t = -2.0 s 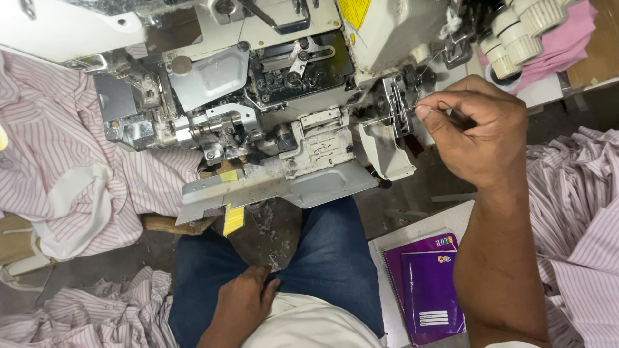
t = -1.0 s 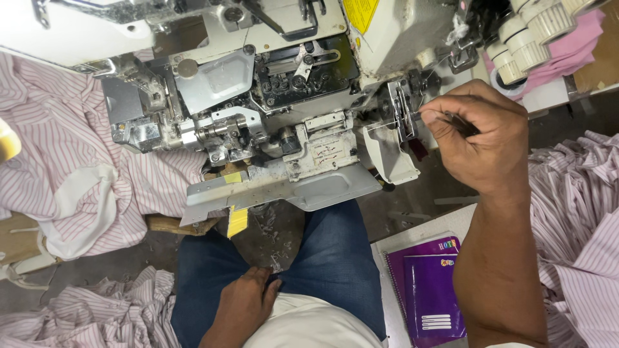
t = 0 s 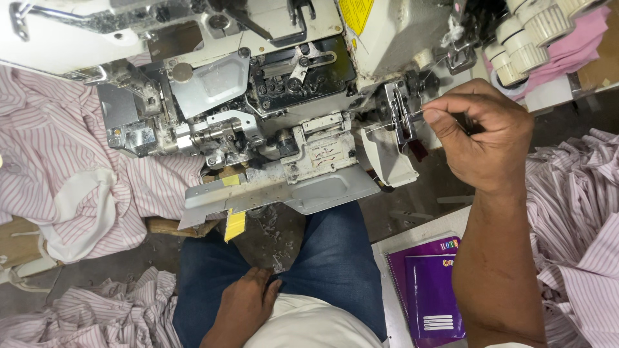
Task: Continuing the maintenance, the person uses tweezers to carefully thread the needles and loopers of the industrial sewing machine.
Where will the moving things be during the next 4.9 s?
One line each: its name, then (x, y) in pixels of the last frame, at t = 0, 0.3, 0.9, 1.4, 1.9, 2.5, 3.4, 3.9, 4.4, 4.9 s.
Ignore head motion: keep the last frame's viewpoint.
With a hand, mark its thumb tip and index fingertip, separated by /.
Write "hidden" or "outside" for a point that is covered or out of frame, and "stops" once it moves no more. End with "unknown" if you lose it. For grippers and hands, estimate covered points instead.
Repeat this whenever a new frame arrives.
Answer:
metal tweezers: (466, 123) (460, 126) (457, 127) stops
left hand: (279, 284)/(272, 277) (279, 284)/(273, 275) (278, 284)/(273, 276) (277, 284)/(272, 277) (278, 284)/(272, 278) (279, 284)/(273, 274) (324, 283)/(320, 261) (404, 138)/(383, 114) (396, 121)/(390, 133) (394, 98)/(391, 135)
right hand: (427, 107)/(431, 106) (422, 112)/(425, 106) (419, 111)/(422, 108) (419, 115)/(422, 110) (418, 116)/(420, 110) (416, 116)/(419, 109) (414, 117)/(421, 108) (414, 119)/(418, 110) (414, 116)/(417, 111) (415, 117)/(418, 105)

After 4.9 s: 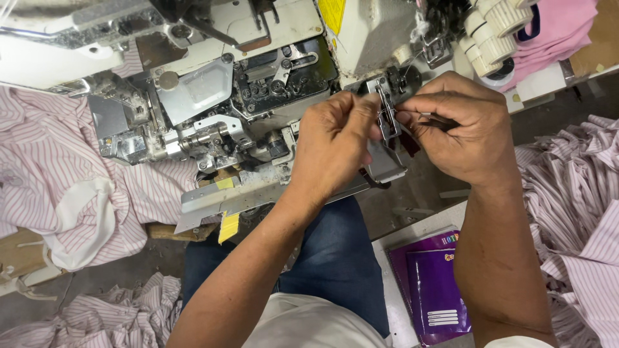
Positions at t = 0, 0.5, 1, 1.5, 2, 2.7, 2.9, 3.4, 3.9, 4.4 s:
metal tweezers: (437, 121) (444, 122) (423, 128) (414, 130) (408, 127) (415, 128) (410, 133) stops
white sewing thread: (389, 109) (395, 110) (389, 115) (386, 116) (376, 115) (377, 119) (381, 119) (380, 118) (367, 117) (368, 119)
left hand: (374, 95)/(374, 131) (377, 115)/(378, 132) (379, 109)/(378, 132) (378, 111)/(377, 129) (361, 111)/(378, 118) (366, 121)/(372, 129) (376, 114)/(378, 131) (373, 114)/(378, 127) (351, 125)/(358, 132) (352, 127)/(358, 133)
right hand: (399, 113)/(401, 101) (412, 123)/(418, 97) (430, 130)/(439, 118) (417, 121)/(423, 125) (415, 120)/(422, 127) (425, 114)/(425, 129) (416, 129)/(425, 137) (415, 116)/(425, 139) (427, 113)/(419, 132) (432, 113)/(419, 128)

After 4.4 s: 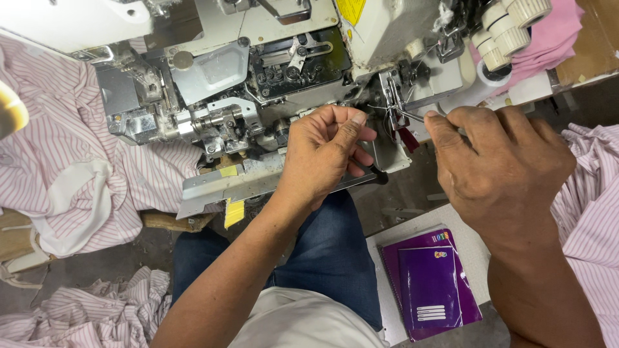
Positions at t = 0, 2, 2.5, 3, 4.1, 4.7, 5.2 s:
white sewing thread: (379, 108) (213, 223) (213, 224) (213, 225) (295, 233) (256, 241) (313, 199)
right hand: (442, 103)/(429, 118) (388, 121)/(399, 123) (423, 130)/(430, 139) (345, 220)/(339, 219) (380, 279)/(380, 281) (328, 227)/(317, 208) (312, 210)/(315, 189)

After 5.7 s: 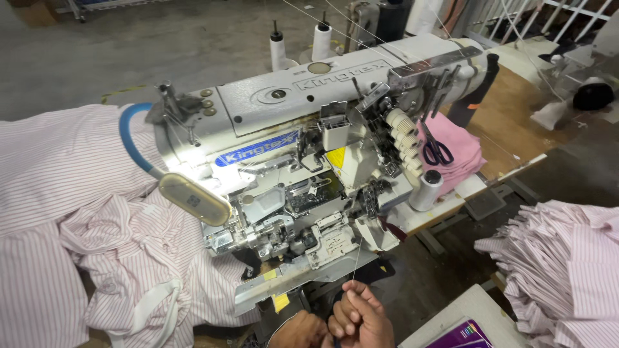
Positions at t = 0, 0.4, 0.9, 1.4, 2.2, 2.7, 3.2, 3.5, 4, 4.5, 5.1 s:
metal tweezers: hidden hidden hidden hidden (334, 284) (325, 282) (315, 325) outside outside hidden hidden
white sewing thread: (357, 261) (370, 257) (383, 252) (342, 280) (347, 257) (349, 259) (316, 280) (336, 266) (354, 201) (345, 199) (349, 201)
left hand: (325, 335)/(319, 344) outside unknown
right hand: (349, 294)/(345, 290) (334, 309)/(328, 306) (404, 277)/(389, 271) (361, 297)/(358, 291) (347, 276)/(347, 276) (349, 269)/(356, 264) (326, 292)/(316, 286) (339, 270)/(340, 268) (357, 185)/(362, 190) stops

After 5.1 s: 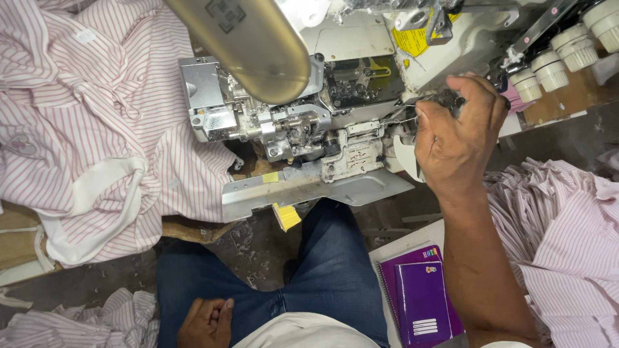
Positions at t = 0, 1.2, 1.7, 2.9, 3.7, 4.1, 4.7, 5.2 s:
white sewing thread: (404, 118) (402, 115) (402, 115) (402, 120) (393, 115) (404, 118) (379, 196) (374, 193)
left hand: (229, 300)/(229, 309) (228, 299)/(227, 309) (228, 299)/(228, 307) (228, 297)/(227, 307) (227, 298)/(226, 307) (226, 300)/(226, 310) (319, 292)/(315, 272) (369, 244)/(370, 220)
right hand: (424, 99)/(423, 103) (423, 103)/(418, 102) (422, 102)/(416, 102) (413, 103)/(411, 108) (406, 100)/(407, 112) (421, 114)/(422, 121) (357, 241)/(362, 247) (367, 222)/(374, 215)

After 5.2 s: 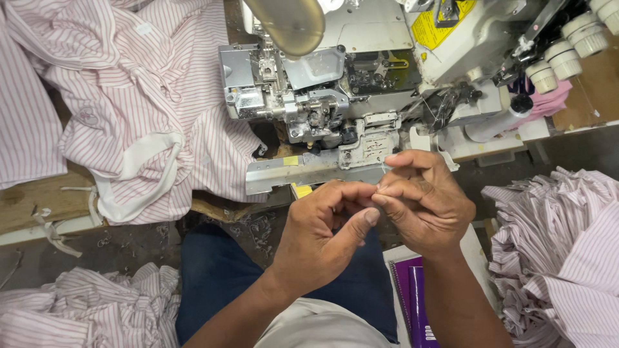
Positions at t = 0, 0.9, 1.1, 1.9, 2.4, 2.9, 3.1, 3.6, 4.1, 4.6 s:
metal tweezers: hidden hidden hidden hidden hidden (221, 297) (220, 298) (219, 303) (228, 308) (225, 310)
white sewing thread: (383, 170) (371, 182) (369, 186) (371, 102) stops
left hand: (374, 212)/(377, 193) (364, 185)/(365, 199) (360, 178)/(361, 195) (249, 267)/(254, 271) (237, 276)/(239, 277) (241, 281)/(244, 282) (240, 285)/(243, 285) (239, 288)/(242, 288) (248, 294)/(250, 296) (246, 295)/(248, 296)
right hand: (375, 197)/(382, 191) (377, 188)/(373, 187) (376, 186)/(370, 184) (379, 104)/(380, 101) (378, 101)/(378, 99) (377, 103)/(377, 99) stops

